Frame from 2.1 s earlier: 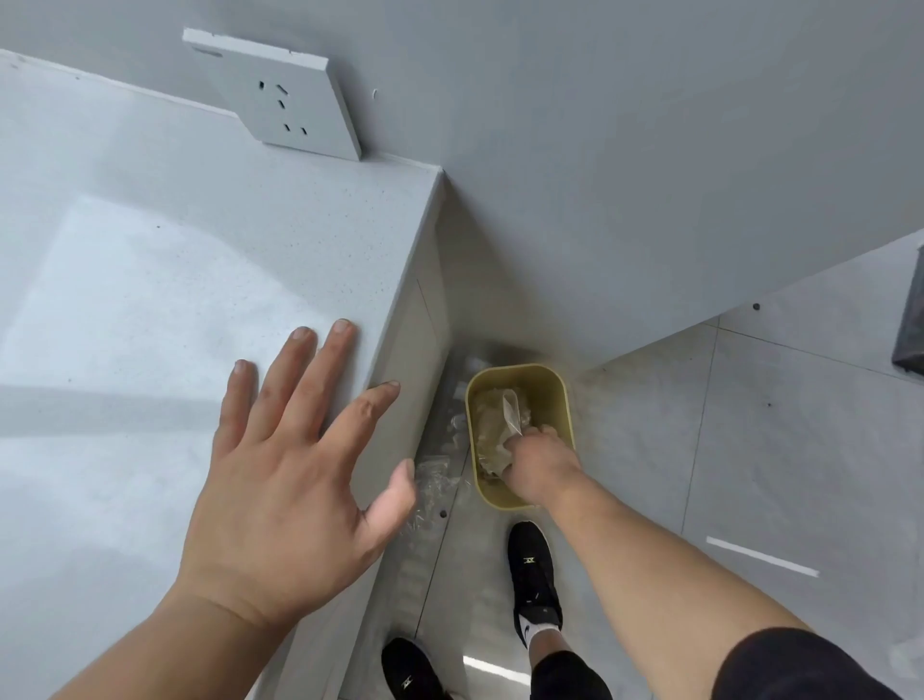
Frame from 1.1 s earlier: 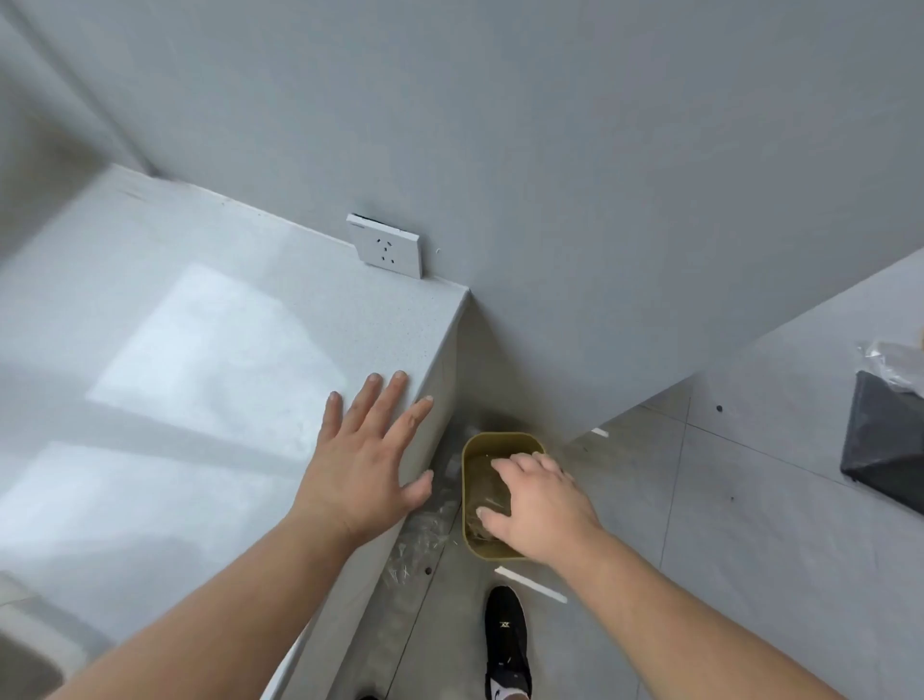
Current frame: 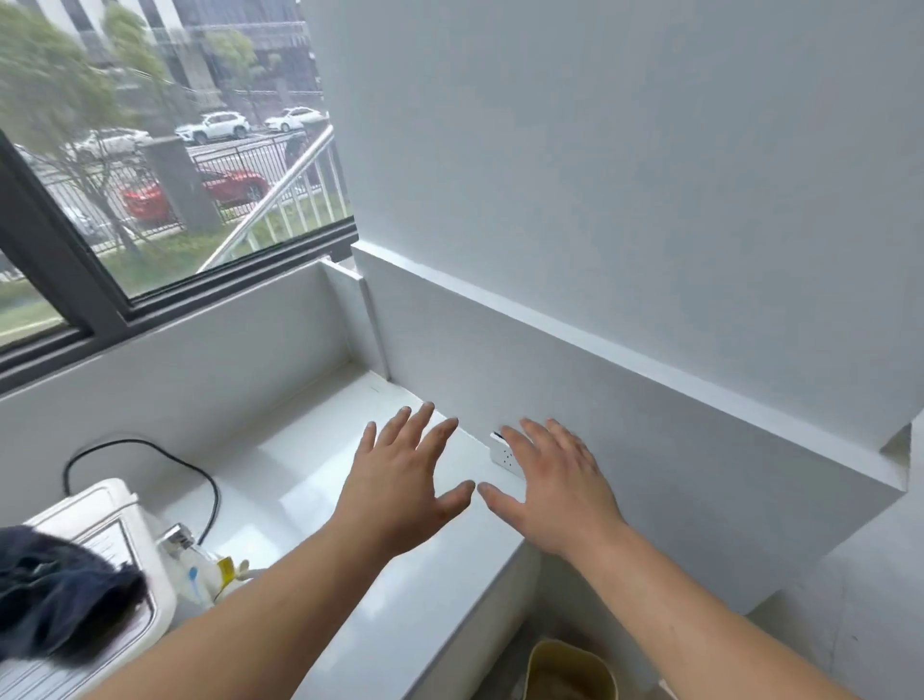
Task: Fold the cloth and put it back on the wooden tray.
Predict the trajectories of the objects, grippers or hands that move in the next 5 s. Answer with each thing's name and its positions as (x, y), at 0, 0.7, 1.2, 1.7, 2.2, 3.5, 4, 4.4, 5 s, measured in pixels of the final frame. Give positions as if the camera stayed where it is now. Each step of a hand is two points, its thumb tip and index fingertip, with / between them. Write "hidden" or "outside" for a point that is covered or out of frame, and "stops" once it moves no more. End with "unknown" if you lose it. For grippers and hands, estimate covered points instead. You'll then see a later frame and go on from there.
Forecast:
dark navy cloth: (58, 595) (58, 595) (58, 595) (58, 595) (58, 595) (58, 595) (58, 595) (58, 595) outside
left hand: (471, 479)/(451, 413) (306, 453)/(281, 379) (116, 492)/(97, 404) outside outside outside outside outside outside
right hand: (485, 482)/(504, 425) (330, 440)/(358, 368) (145, 479)/(192, 385) outside/(52, 425) outside outside outside outside outside

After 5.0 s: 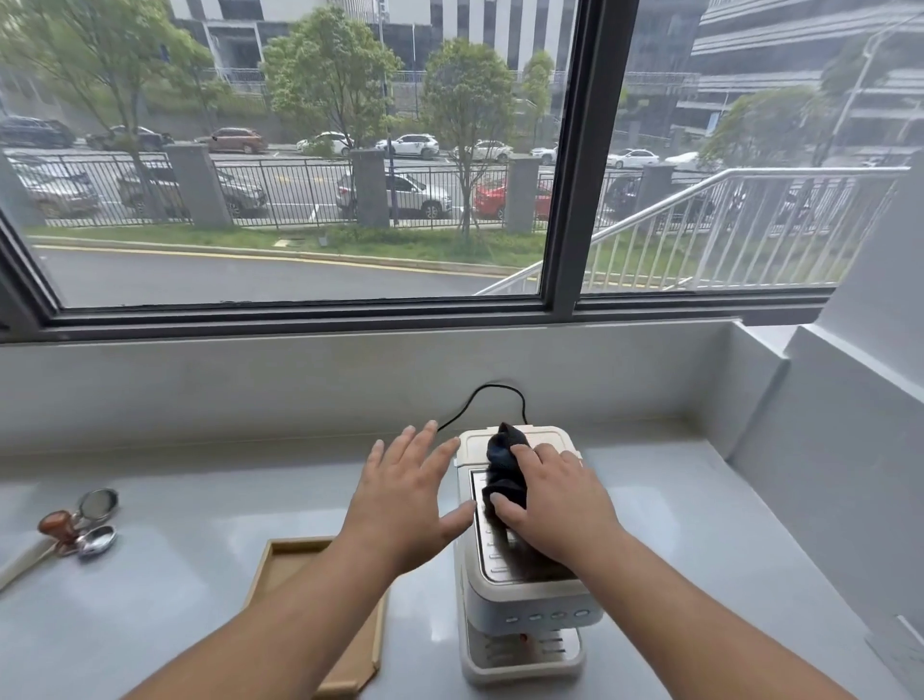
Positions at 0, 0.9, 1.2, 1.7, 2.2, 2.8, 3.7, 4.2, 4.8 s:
dark navy cloth: (505, 473) (393, 466) (317, 486) (166, 482) (105, 472) (55, 439) (185, 461) (234, 458) (208, 459)
left hand: (471, 499)/(454, 433) (403, 479)/(390, 466) (318, 452)/(311, 456) (214, 442)/(208, 456) (198, 451)/(179, 463) (190, 458)/(224, 462) (216, 414)/(233, 413) (203, 469)/(200, 434) (201, 454)/(190, 461)
right hand: (496, 494)/(517, 453) (420, 458)/(430, 446) (354, 441)/(351, 427) (276, 409)/(307, 424) (242, 363)/(243, 404) (247, 319)/(215, 357) (330, 462)/(292, 449) (359, 445)/(365, 426) (346, 431)/(352, 437)

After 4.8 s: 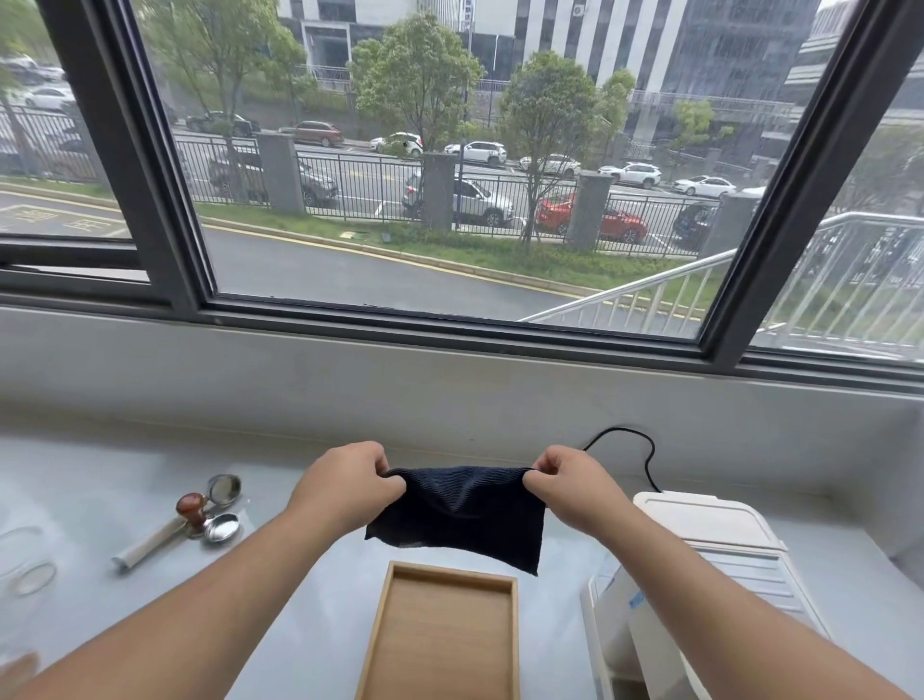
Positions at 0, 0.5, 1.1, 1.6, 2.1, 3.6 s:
dark navy cloth: (459, 514) (449, 542) (477, 550) (464, 558) (469, 550) (441, 646)
left hand: (388, 481)/(375, 487) (442, 482)/(428, 493) (453, 516)/(442, 475) (461, 513)/(469, 507) (450, 510)/(457, 507) (418, 631)/(401, 603)
right hand: (536, 480)/(539, 486) (461, 482)/(463, 474) (469, 507)/(447, 459) (469, 493)/(474, 458) (494, 540)/(481, 525) (471, 638)/(464, 624)

